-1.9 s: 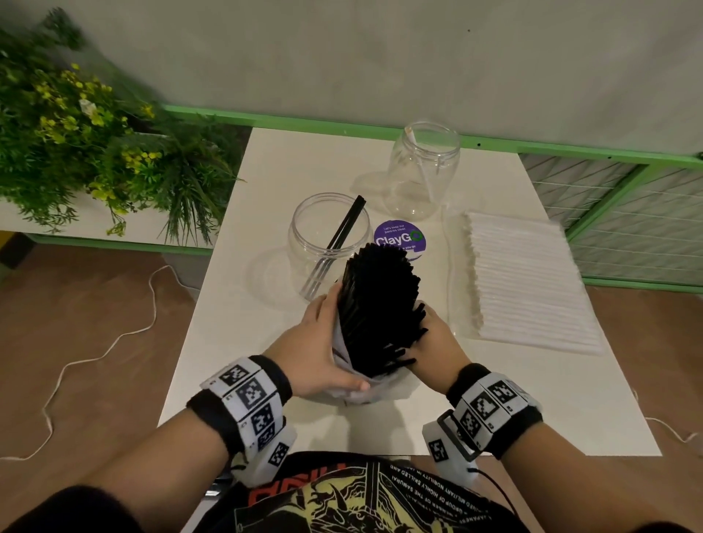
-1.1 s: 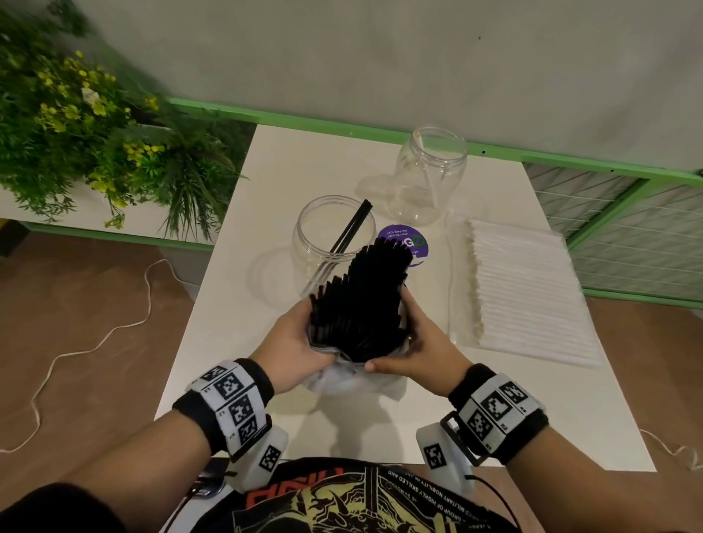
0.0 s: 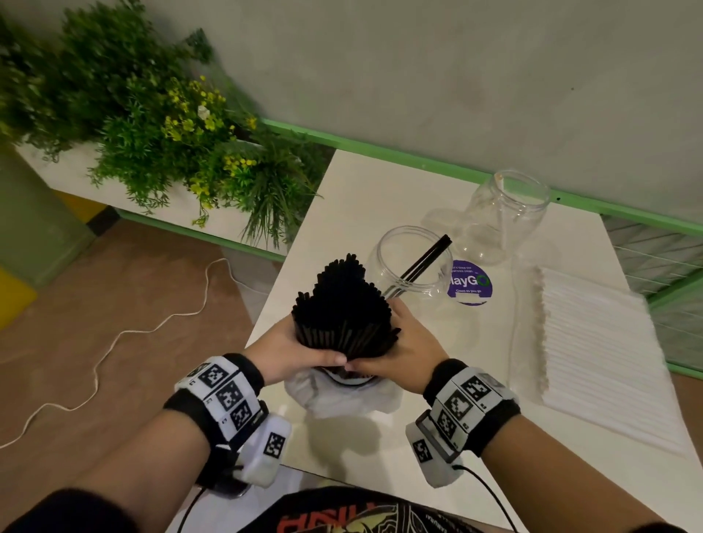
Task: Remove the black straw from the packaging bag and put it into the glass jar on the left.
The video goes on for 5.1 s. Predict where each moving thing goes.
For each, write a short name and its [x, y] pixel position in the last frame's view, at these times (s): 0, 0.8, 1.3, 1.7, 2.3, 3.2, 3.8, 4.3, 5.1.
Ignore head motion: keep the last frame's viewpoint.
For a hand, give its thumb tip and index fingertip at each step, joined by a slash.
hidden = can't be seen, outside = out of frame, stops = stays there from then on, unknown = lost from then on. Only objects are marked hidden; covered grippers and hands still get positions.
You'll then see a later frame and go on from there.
plastic bag of black straws: [344, 339] [343, 329] [356, 331] [360, 332] [364, 334] [367, 329] [364, 334] [367, 337] [365, 343]
bunch of black straws: hidden [384, 320] [421, 285] [430, 265] [483, 222] [471, 191] [421, 255] [409, 263] [425, 257]
left hand: [342, 361]/[337, 324] [353, 336]/[337, 296] [354, 333]/[333, 292] [360, 335]/[342, 294] [362, 328]/[343, 290] [363, 325]/[345, 290] [359, 326]/[343, 293] [359, 330]/[342, 299] [349, 339]/[338, 315]
right hand: [342, 368]/[350, 306] [355, 334]/[372, 324] [398, 269]/[410, 267] [421, 235]/[439, 178] [502, 159]/[558, 91] [494, 134]/[543, 75] [447, 234]/[447, 209] [404, 230]/[408, 227] [429, 225]/[433, 205]

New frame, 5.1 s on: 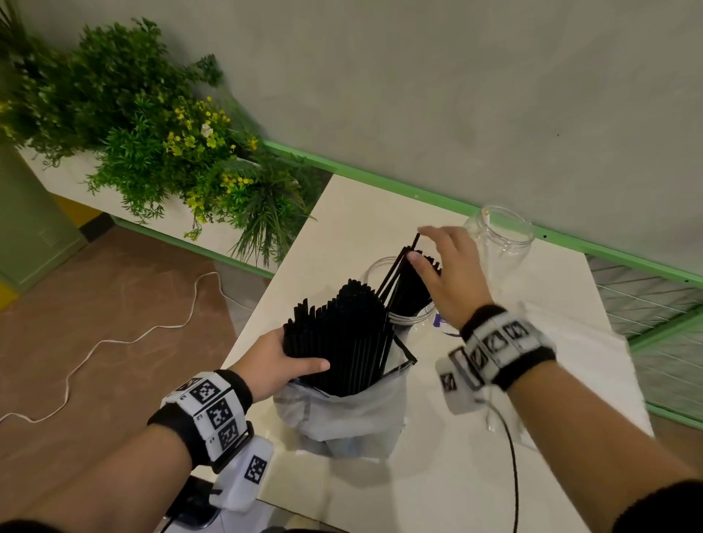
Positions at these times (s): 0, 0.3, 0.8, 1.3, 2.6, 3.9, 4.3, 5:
plastic bag of black straws: [343, 369] [342, 374] [328, 361] [327, 368] [329, 363] [338, 362] [349, 361] [341, 360]
bunch of black straws: hidden hidden hidden hidden [376, 345] [410, 290] [465, 226] [404, 288]
left hand: [327, 364]/[318, 338] [328, 365]/[319, 340] [299, 367]/[311, 354] [328, 409]/[328, 355] [323, 368]/[322, 329] [328, 343]/[324, 315] [338, 337]/[323, 306] [329, 339]/[320, 307]
right hand: [413, 255]/[418, 236] [375, 397]/[388, 364] [364, 381]/[369, 325] [350, 403]/[357, 319] [344, 346]/[362, 344] [419, 234]/[431, 203] [510, 152]/[542, 114] [402, 264]/[402, 265]

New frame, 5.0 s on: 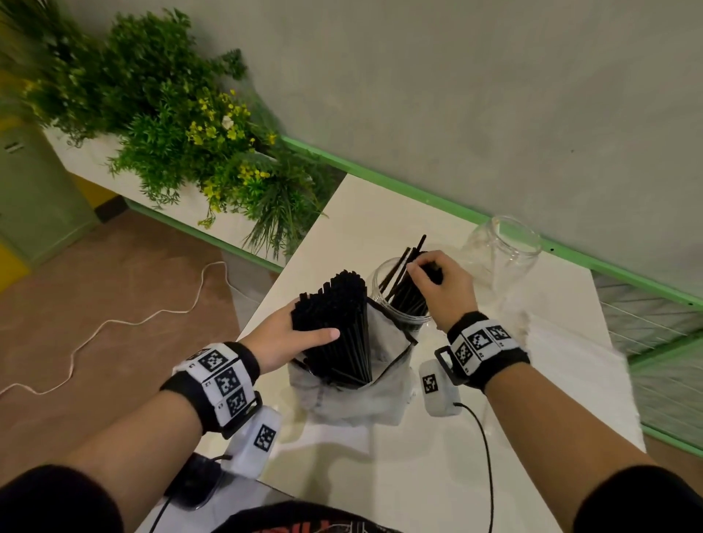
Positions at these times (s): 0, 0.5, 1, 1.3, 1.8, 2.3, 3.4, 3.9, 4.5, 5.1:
plastic bag of black straws: [347, 352] [348, 351] [346, 352] [348, 349] [348, 347] [348, 346] [340, 351] [343, 358] [340, 364] [331, 356]
bunch of black straws: [412, 288] [418, 283] [392, 283] [393, 280] [410, 278] [410, 279] hidden hidden hidden hidden
left hand: [338, 331]/[330, 300] [335, 332]/[330, 304] [334, 328]/[330, 299] [337, 326]/[332, 296] [333, 326]/[331, 297] [335, 325]/[333, 298] [336, 333]/[331, 308] [337, 335]/[333, 309] [347, 367]/[343, 313] [338, 356]/[332, 291]
right hand: [412, 265]/[412, 265] [407, 287]/[457, 256] [384, 240]/[381, 232] [373, 267]/[378, 247] [411, 238]/[418, 242] [426, 236]/[421, 237] [312, 397]/[318, 381] [384, 295]/[386, 303] [334, 382]/[362, 314] [325, 361]/[348, 327]

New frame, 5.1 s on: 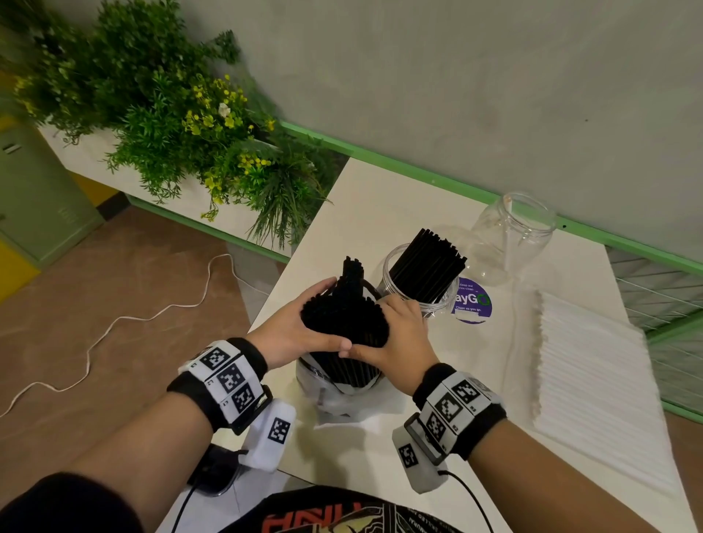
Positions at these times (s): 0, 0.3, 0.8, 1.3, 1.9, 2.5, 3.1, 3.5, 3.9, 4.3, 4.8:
plastic bag of black straws: [346, 345] [345, 348] [350, 347] [362, 347] [358, 345] [355, 348] [355, 346] [355, 346] [356, 347] stops
bunch of black straws: hidden [378, 331] [427, 294] [468, 250] [464, 244] [429, 269] [414, 262] [404, 262] [418, 262] [420, 265] [417, 269]
left hand: [354, 346]/[343, 279] [345, 339]/[331, 285] [344, 330]/[331, 282] [356, 329]/[343, 281] [354, 328]/[343, 279] [347, 329]/[338, 282] [347, 326]/[341, 280] [346, 321]/[341, 279] [345, 323]/[342, 280] [344, 328]/[343, 283] [347, 330]/[345, 285]
right hand: [340, 351]/[361, 314] [347, 340]/[366, 335] [416, 264]/[419, 268] [494, 196]/[537, 155] [488, 202]/[525, 171] [445, 256]/[446, 227] [390, 252]/[421, 208] [386, 247]/[397, 219] [417, 231]/[422, 219] [431, 228]/[430, 207] [408, 248]/[408, 227]

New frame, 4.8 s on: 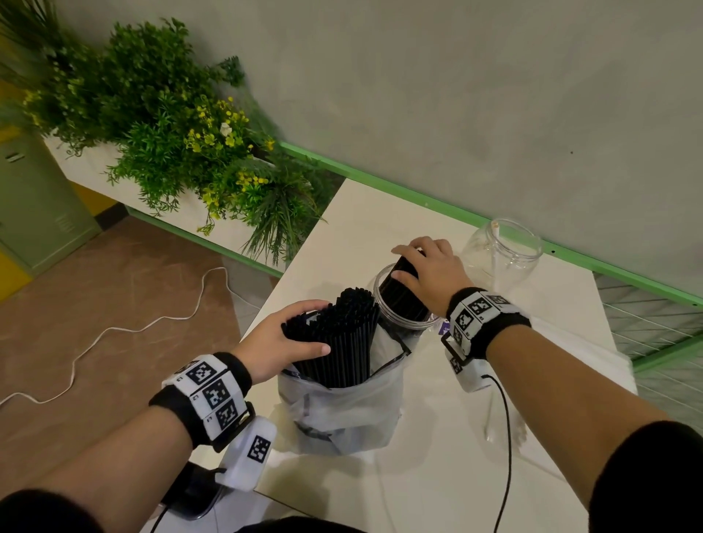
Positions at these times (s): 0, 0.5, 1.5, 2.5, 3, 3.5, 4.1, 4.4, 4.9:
plastic bag of black straws: [341, 373] [341, 381] [340, 375] [346, 368] [355, 367] [363, 362] [358, 361] stops
bunch of black straws: hidden hidden hidden [395, 339] [417, 307] [478, 252] [446, 265] [417, 282] [417, 285]
left hand: [331, 350]/[332, 305] [334, 357]/[336, 316] [336, 381]/[337, 323] [340, 357]/[331, 316] [343, 353]/[334, 312] [339, 344]/[334, 309] [335, 345]/[333, 311] stops
right hand: [396, 270]/[397, 249] [358, 387]/[384, 346] [341, 390]/[366, 320] [379, 332]/[391, 289] [428, 260]/[430, 235] [531, 190]/[560, 159] [482, 219]/[496, 195] [414, 262]/[417, 248] [415, 274]/[423, 241]

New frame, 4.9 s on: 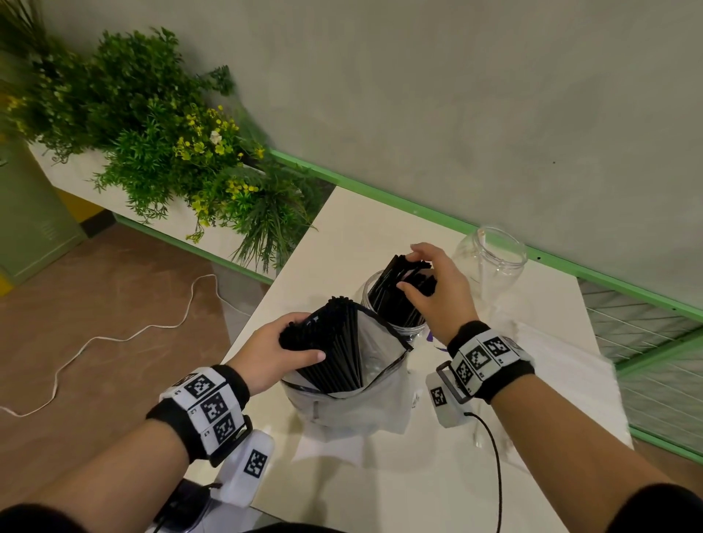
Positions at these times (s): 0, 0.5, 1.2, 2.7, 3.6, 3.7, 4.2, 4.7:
plastic bag of black straws: [345, 368] [346, 370] [346, 369] [342, 368] [338, 385] stops
right hand: [403, 283]/[410, 250] [373, 302]/[375, 276] [404, 283]/[405, 253] [384, 262]/[393, 256] [403, 336]/[400, 329] [400, 324]/[398, 319] [413, 285]/[415, 261] [360, 315]/[358, 269]

